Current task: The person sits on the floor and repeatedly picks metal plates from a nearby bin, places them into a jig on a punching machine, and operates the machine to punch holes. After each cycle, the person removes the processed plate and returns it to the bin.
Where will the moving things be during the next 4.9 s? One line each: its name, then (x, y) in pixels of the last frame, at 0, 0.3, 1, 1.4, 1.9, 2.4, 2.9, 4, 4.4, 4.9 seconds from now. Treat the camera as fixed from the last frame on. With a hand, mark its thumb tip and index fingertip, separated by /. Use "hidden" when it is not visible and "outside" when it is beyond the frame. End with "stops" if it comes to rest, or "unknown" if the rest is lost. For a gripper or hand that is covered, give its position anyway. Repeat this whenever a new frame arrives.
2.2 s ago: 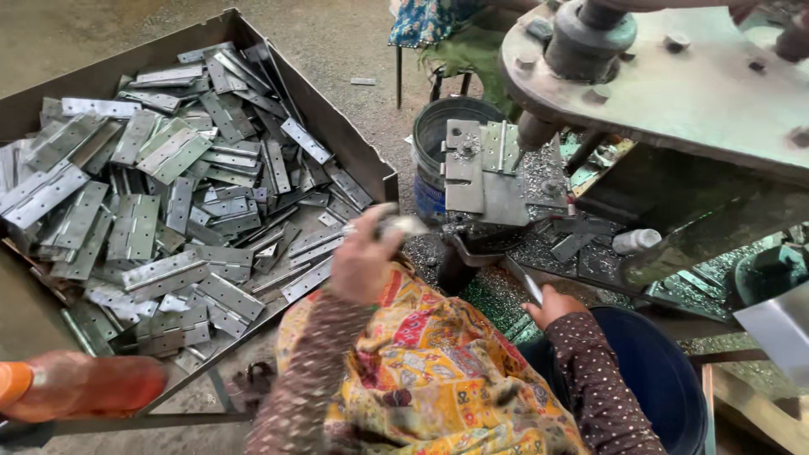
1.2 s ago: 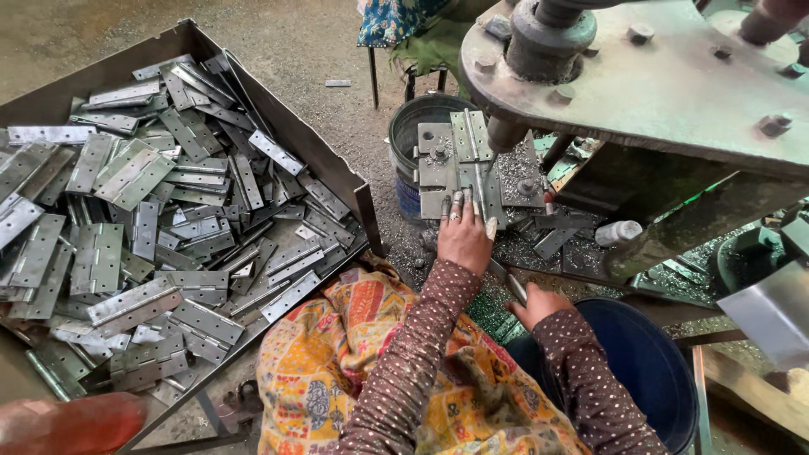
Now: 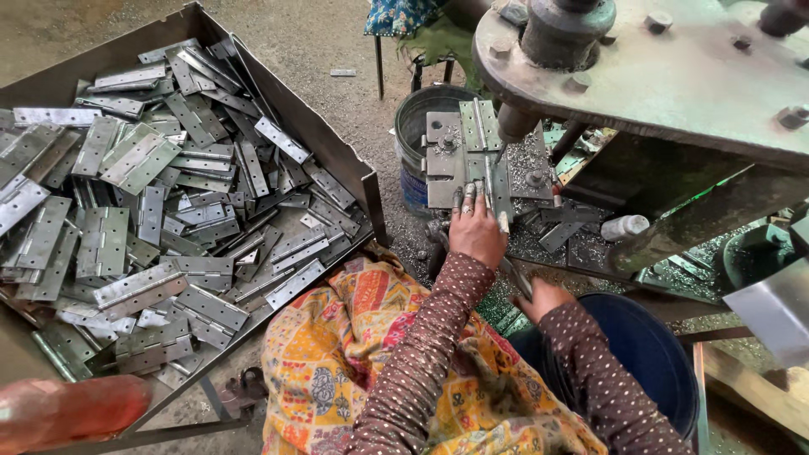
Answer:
steel hinge plate: (487, 181) (487, 177) (483, 165) (483, 158) (483, 141) (486, 182) (506, 203) (483, 183) (482, 187) (482, 168)
metal machine lever handle: (518, 281) (512, 296) (513, 293) (511, 305) (511, 302) (520, 275) (527, 286) (511, 276) (510, 294) (512, 298)
left hand: (497, 229)/(483, 212) (489, 217)/(483, 209) (485, 203)/(480, 195) (485, 193)/(480, 186) (482, 178)/(478, 181) (491, 232)/(485, 224) (503, 202)/(500, 192) (487, 215)/(481, 209) (487, 212)/(478, 199) (479, 216)/(476, 207)
right hand: (512, 302)/(534, 300) (509, 316)/(522, 311) (505, 313)/(521, 302) (506, 319)/(521, 317) (505, 316)/(522, 316) (522, 267)/(544, 258) (554, 260)/(569, 251) (518, 283)/(534, 277) (497, 316)/(520, 301) (504, 320)/(523, 309)

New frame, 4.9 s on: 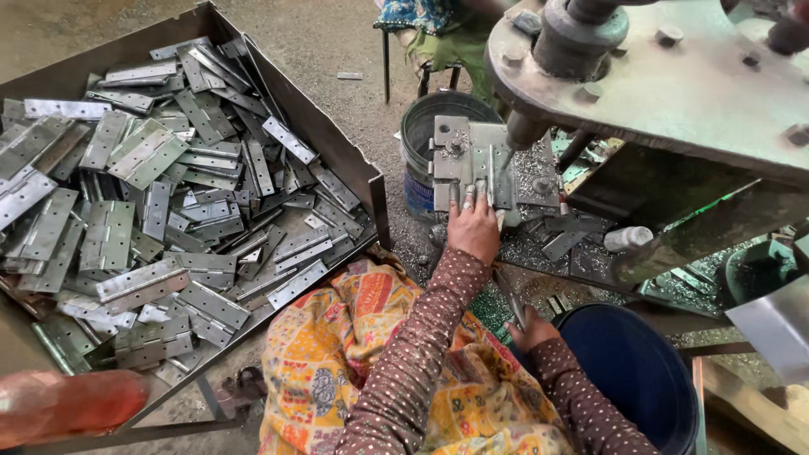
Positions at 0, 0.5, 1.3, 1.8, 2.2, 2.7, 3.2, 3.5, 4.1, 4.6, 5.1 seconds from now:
steel hinge plate: (490, 176) (494, 166) (490, 148) (487, 142) (499, 134) (499, 134) (499, 134) (499, 134) (499, 134) (498, 127) (500, 123)
steel hinge plate: (210, 313) (210, 313) (210, 313) (210, 313) (210, 313) (201, 284) (210, 276) (256, 242) (508, 195) (505, 179) (509, 179)
metal machine lever handle: (514, 306) (513, 309) (520, 286) (517, 306) (547, 268) (550, 259) (547, 261) (532, 277) (525, 277) (525, 285) (529, 265)
left hand: (487, 222)/(484, 214) (491, 204)/(489, 198) (489, 188)/(483, 184) (493, 197)/(485, 196) (288, 253)/(264, 242) (255, 279)/(223, 276) (243, 280)/(235, 280) (273, 248)/(259, 248) (507, 225)/(513, 211) (499, 218)/(491, 210) (501, 213)/(496, 206)
right hand: (506, 328)/(526, 318) (505, 328)/(523, 323) (510, 307)/(535, 299) (510, 320)/(530, 306) (539, 291)/(571, 284) (530, 286)/(553, 274) (533, 284)/(558, 282) (525, 298)/(548, 289) (518, 298)/(541, 295) (522, 307)/(542, 305) (525, 292)/(548, 283)

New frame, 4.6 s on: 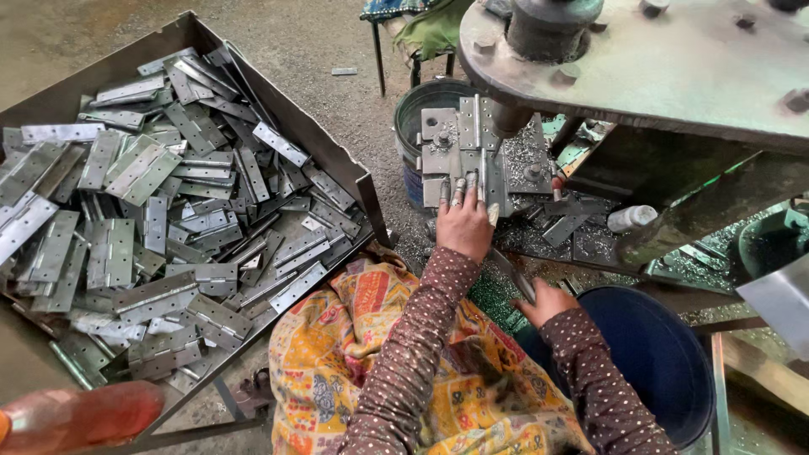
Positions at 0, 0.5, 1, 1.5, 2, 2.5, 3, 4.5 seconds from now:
steel hinge plate: (482, 178) (485, 178) (483, 182) (478, 169) (478, 166) (471, 169) (472, 151) (460, 189)
metal machine lever handle: (520, 282) (522, 262) (520, 288) (520, 275) (518, 271) (511, 298) (509, 295) (518, 276)
left hand: (484, 217)/(476, 210) (485, 212)/(480, 205) (489, 205)/(480, 201) (494, 196)/(481, 191) (484, 196)/(478, 194) (479, 202)/(473, 192) (475, 194)/(471, 185) (506, 189)/(506, 173)
right hand: (517, 306)/(538, 301) (519, 290)/(543, 279) (514, 308)/(537, 302) (510, 300)/(538, 296) (514, 299)/(540, 291) (499, 321)/(519, 290) (505, 318)/(524, 303) (534, 267)/(547, 260)

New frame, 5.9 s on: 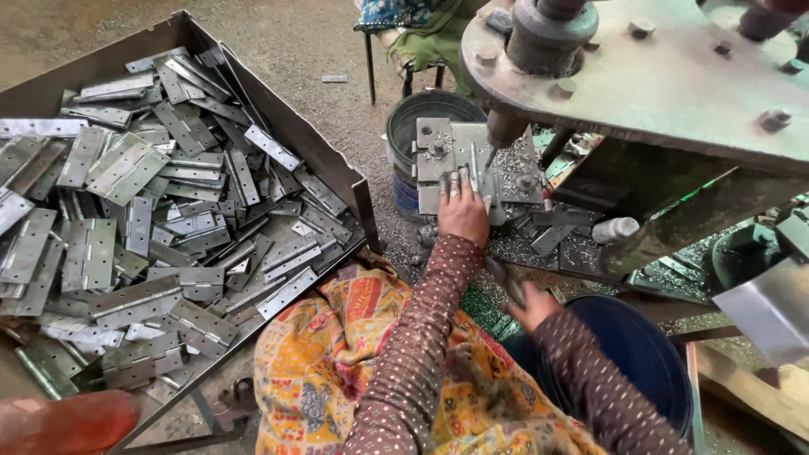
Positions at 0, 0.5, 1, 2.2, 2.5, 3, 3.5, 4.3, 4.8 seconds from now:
steel hinge plate: (474, 174) (476, 173) (479, 179) (475, 148) (476, 138) (476, 147) stops
steel hinge plate: (135, 302) (135, 302) (135, 302) (135, 302) (135, 302) (135, 302) (135, 302) (282, 239) (480, 212)
steel hinge plate: (201, 327) (201, 327) (201, 327) (201, 327) (201, 327) (188, 322) (177, 317) (220, 320) (220, 320)
metal machine lever handle: (509, 286) (512, 278) (511, 299) (509, 285) (506, 300) (538, 269) (531, 264) (518, 284) (516, 291)
left hand: (481, 203)/(472, 194) (476, 209)/(472, 197) (480, 210)/(474, 199) (477, 191)/(471, 188) (476, 183)/(474, 179) (379, 210)/(370, 198) (220, 310)/(188, 309) (291, 253)/(272, 242) (496, 232)/(477, 205)
right hand: (505, 305)/(526, 293) (509, 315)/(530, 300) (499, 327)/(527, 302) (500, 315)/(526, 298) (503, 314)/(521, 308) (521, 299)/(533, 278) (515, 291)/(536, 277) (510, 305)/(534, 297) (504, 312)/(531, 294)

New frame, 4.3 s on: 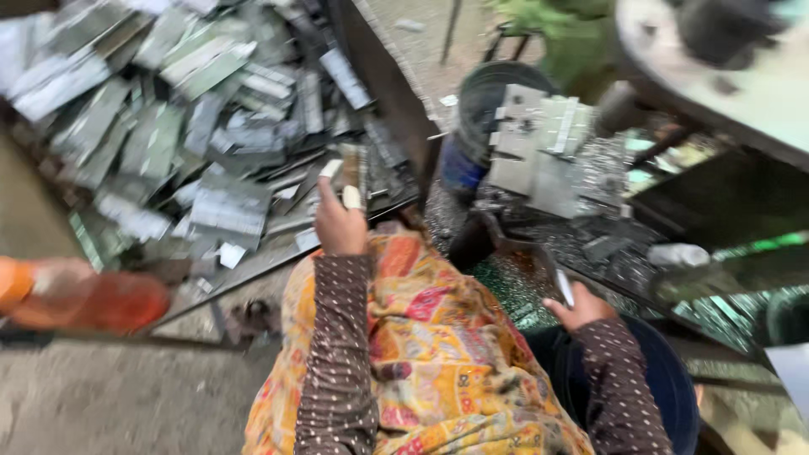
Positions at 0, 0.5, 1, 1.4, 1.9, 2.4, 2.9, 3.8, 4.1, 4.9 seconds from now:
steel hinge plate: (564, 128) (564, 128) (564, 116) (567, 105) (569, 95) hidden hidden hidden hidden hidden
steel hinge plate: (350, 174) (566, 199) (561, 173) (562, 161) (564, 155) (567, 145) (573, 121) (541, 179) (543, 168) (561, 179)
metal machine lever handle: (560, 282) (557, 288) (538, 296) (557, 280) (557, 275) (542, 295) (541, 297) (573, 287) (573, 287) (547, 295)
left hand: (350, 192)/(333, 175) (569, 225)/(556, 191) (550, 200)/(548, 180) (551, 197)/(546, 187) (553, 191)/(551, 178) (554, 186)/(551, 181) (557, 168)/(551, 168) (593, 188)/(584, 182) (537, 178)/(530, 154) (553, 206)/(558, 187)
right hand: (547, 301)/(572, 299) (541, 306)/(570, 295) (531, 316)/(549, 307) (540, 307)/(561, 299) (537, 307)/(565, 299) (530, 311)/(551, 305) (527, 316)/(549, 307) (590, 280)/(620, 273) (585, 280)/(610, 275) (538, 307)/(558, 300)

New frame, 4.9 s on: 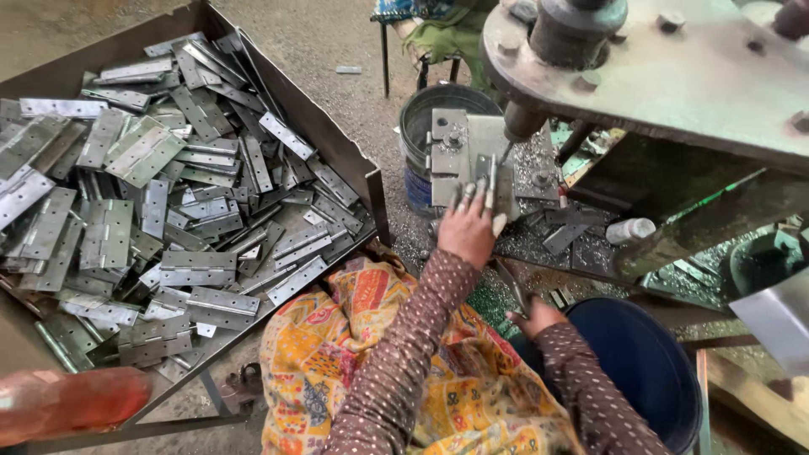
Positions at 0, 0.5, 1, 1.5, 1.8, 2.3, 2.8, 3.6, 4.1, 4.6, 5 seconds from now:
steel hinge plate: (492, 185) (491, 169) (490, 151) (485, 139) (490, 134) (496, 133) (496, 133) (496, 133) (492, 130) (494, 121) hidden
steel hinge plate: (222, 308) (222, 308) (222, 308) (222, 308) (222, 308) (200, 296) (223, 285) (486, 187) (498, 183) (496, 176) (489, 162)
metal machine lever handle: (518, 294) (517, 303) (516, 298) (517, 283) (524, 301) (554, 266) (547, 258) (527, 273) (525, 279) (529, 272) (518, 290)
left hand: (487, 212)/(488, 194) (485, 202)/(482, 190) (489, 192)/(487, 176) (483, 184)/(480, 179) (490, 190)/(491, 188) (261, 272)/(229, 275) (250, 287)/(211, 295) (483, 201)/(470, 174) (498, 206)/(491, 180) (505, 203)/(491, 191) (491, 202)/(485, 189)
right hand: (512, 308)/(531, 296) (512, 321)/(528, 313) (514, 311)/(533, 301) (513, 308)/(535, 305) (514, 316)/(531, 297) (542, 286)/(569, 287) (538, 279)/(563, 282) (519, 298)/(544, 292) (517, 302)/(538, 300) (523, 294)/(544, 288) (513, 312)/(528, 306)

